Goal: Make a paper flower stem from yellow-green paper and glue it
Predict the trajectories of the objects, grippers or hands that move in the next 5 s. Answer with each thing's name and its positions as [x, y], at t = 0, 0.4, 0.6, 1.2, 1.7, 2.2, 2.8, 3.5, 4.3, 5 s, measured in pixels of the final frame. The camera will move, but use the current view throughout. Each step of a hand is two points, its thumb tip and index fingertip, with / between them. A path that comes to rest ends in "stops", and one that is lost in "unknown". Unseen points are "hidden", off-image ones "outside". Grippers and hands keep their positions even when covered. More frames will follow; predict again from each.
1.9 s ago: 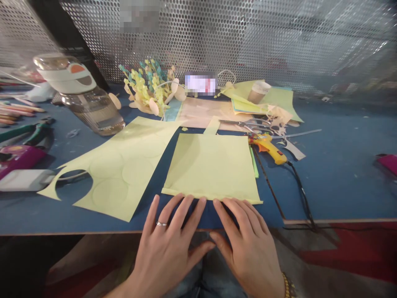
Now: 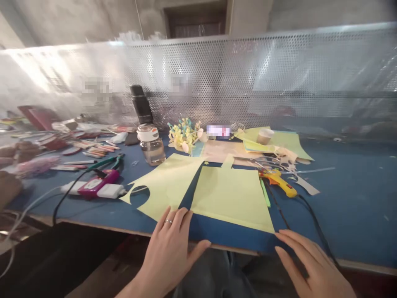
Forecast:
yellow-green paper sheet with folded edge: [230, 195] [229, 193] [235, 191] [239, 141] [237, 139] [247, 130] [237, 133] [232, 134] [237, 130] [224, 139]
left hand: [204, 239]/[193, 214] [210, 213]/[199, 213] [232, 182]/[225, 183] [222, 151]/[218, 150] [227, 161]/[225, 154] [225, 154]/[225, 151] [233, 162]/[232, 158] [229, 159]/[228, 162] [212, 144]/[219, 147] [226, 157]/[227, 153]
right hand: [278, 255]/[277, 235] [268, 226]/[266, 226] [273, 217]/[270, 223] [275, 137]/[279, 128] [275, 142]/[288, 131] [245, 155]/[243, 153] [234, 159]/[230, 160] [237, 159]/[240, 156] [268, 144]/[266, 147] [248, 156]/[249, 153]

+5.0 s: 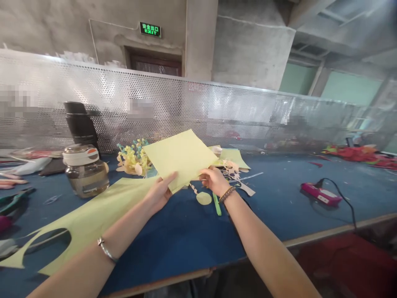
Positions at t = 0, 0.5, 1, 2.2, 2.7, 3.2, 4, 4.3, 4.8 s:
yellow-green paper sheet with folded edge: [181, 158] [181, 151] [179, 150] [165, 161] [174, 157] [181, 155] [148, 139] [127, 144] [113, 150]
silver metal scissors: hidden hidden hidden [214, 162] [214, 158] [223, 162] [204, 168] [192, 178] [176, 187]
left hand: [179, 174]/[181, 170] [180, 174]/[182, 171] [184, 178]/[183, 178] [180, 178]/[177, 171] [189, 186]/[189, 174] [187, 182]/[185, 180] [171, 168]/[169, 169] [159, 164]/[159, 164] [151, 160]/[150, 159]
right hand: [199, 171]/[200, 168] [209, 160]/[210, 162] [205, 161]/[202, 163] [220, 165]/[217, 160] [199, 162]/[202, 164] [205, 165]/[211, 165] [194, 173]/[197, 182] [183, 182]/[187, 192] [172, 195]/[179, 202]

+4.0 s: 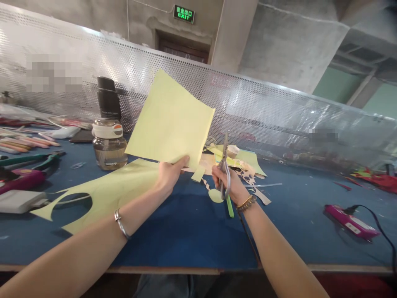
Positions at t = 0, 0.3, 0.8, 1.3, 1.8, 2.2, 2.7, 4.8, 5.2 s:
yellow-green paper sheet with folded edge: [172, 123] [151, 124] [138, 128] [144, 126] [153, 134] [153, 135] [144, 125] [154, 135] [150, 132]
silver metal scissors: [225, 164] [211, 172] [193, 178] [197, 176] [197, 175] [197, 175] [197, 174] hidden [199, 172]
left hand: [190, 157]/[186, 158] [179, 150]/[177, 151] [173, 145]/[171, 143] [178, 147]/[176, 145] [180, 149]/[178, 147] [180, 149]/[178, 147] [181, 151]/[183, 153] [172, 147]/[166, 143] [174, 147]/[170, 144]
right hand: [213, 167]/[214, 177] [201, 174]/[202, 185] [189, 184]/[193, 193] [194, 180]/[195, 193] [194, 178]/[194, 192] stops

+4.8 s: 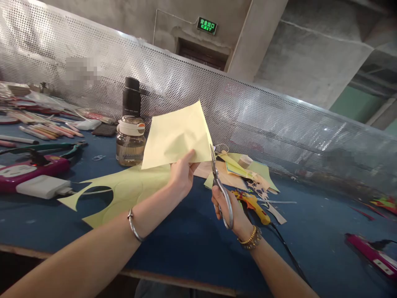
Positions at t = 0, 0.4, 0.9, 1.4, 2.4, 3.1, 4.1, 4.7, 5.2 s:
left hand: [194, 150]/[188, 146] [197, 151]/[193, 147] [198, 150]/[194, 147] [198, 151]/[195, 147] [202, 155]/[200, 153] [202, 157]/[200, 154] [203, 155]/[199, 154] [203, 157]/[201, 157] unknown

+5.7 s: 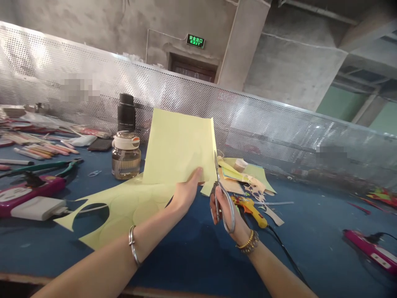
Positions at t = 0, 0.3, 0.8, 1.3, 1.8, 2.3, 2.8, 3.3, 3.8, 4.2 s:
yellow-green paper sheet with folded edge: [181, 149] [181, 148] [180, 148] [181, 148] [184, 149] [187, 151] [187, 151] [186, 151] [186, 152] [190, 154]
silver metal scissors: [219, 185] [218, 184] [219, 183] [218, 183] [221, 183] [222, 182] [222, 182] [222, 183] [222, 182] [226, 181]
left hand: [200, 169]/[199, 171] [200, 169]/[199, 171] [200, 169]/[200, 170] [200, 169]/[200, 170] [204, 171]/[201, 171] [206, 173]/[203, 169] [206, 174]/[204, 170] [206, 173]/[204, 170] [205, 174]/[204, 171] [210, 177]/[207, 171]

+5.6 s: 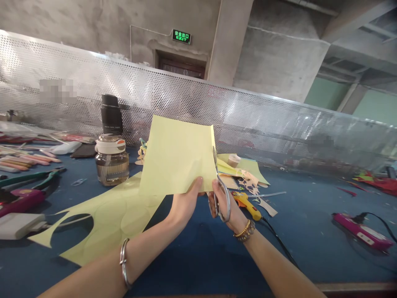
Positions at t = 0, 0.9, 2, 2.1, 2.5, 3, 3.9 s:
yellow-green paper sheet with folded edge: [180, 157] hidden [184, 195] [185, 195] stops
silver metal scissors: [218, 178] hidden [227, 190] [227, 190] [227, 188] stops
left hand: [201, 177]/[198, 170] [182, 149]/[188, 149] [181, 157]/[177, 163] [181, 157]/[178, 162] [184, 159]/[180, 165] stops

